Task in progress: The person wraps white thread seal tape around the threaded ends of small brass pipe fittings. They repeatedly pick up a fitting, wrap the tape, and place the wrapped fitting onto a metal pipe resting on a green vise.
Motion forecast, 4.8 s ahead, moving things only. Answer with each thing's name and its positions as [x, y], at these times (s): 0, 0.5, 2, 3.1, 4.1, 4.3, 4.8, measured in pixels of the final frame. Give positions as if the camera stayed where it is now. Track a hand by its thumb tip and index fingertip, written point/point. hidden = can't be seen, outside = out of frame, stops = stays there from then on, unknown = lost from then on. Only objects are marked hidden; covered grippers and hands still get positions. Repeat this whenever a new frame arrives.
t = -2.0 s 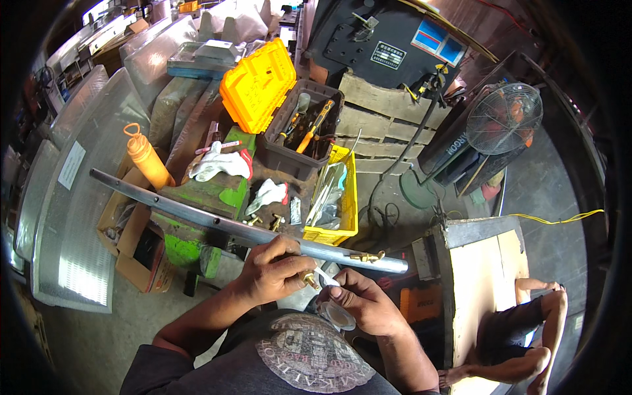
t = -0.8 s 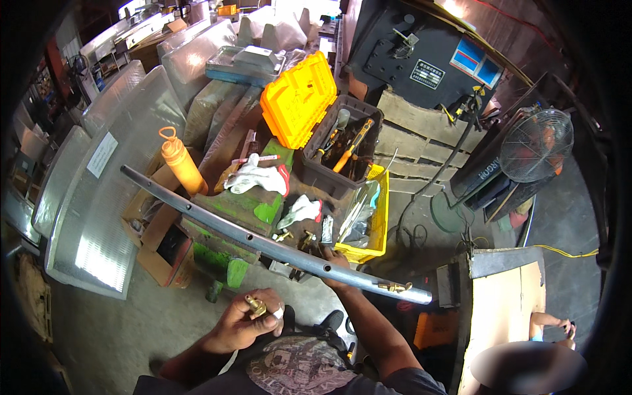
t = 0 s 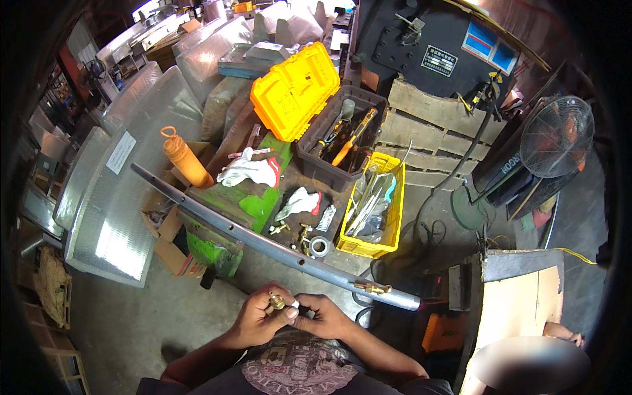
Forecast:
brass valve fitting: [278, 301] [325, 312] [393, 323] [398, 335] [411, 333] [411, 329] [414, 334]
left hand: [295, 312]/[292, 307] [349, 324]/[344, 318] [384, 339]/[380, 320] [383, 364]/[384, 353] [386, 341]/[388, 332] [384, 344]/[388, 335] [400, 337]/[402, 319]
right hand: [288, 322]/[285, 311] [334, 332]/[327, 325] [404, 338]/[400, 329] [402, 339]/[401, 329] [403, 338]/[414, 328] stops

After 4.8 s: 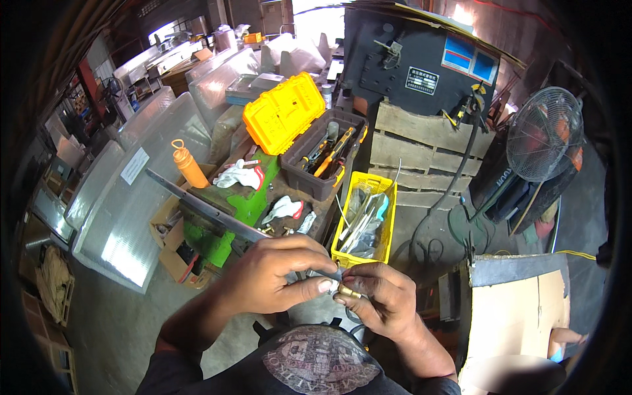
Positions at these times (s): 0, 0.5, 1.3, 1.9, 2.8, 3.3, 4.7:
brass valve fitting: [346, 291] [345, 293] [309, 296] [307, 262] [308, 256] hidden hidden
brass valve fitting: [266, 231] [266, 231] [266, 231] [266, 231] [266, 231] [270, 240] [266, 252]
left hand: [327, 287]/[329, 271] [329, 305]/[329, 287] [278, 306]/[274, 292] [275, 252]/[269, 235] [270, 243]/[267, 236] [269, 246]/[268, 240] [262, 257]/[269, 256]
right hand: [338, 300]/[345, 284] [335, 304]/[341, 289] [308, 285]/[308, 288] [307, 256]/[307, 259] [312, 253]/[313, 253] [303, 257]/[310, 257] [308, 257]/[305, 245]

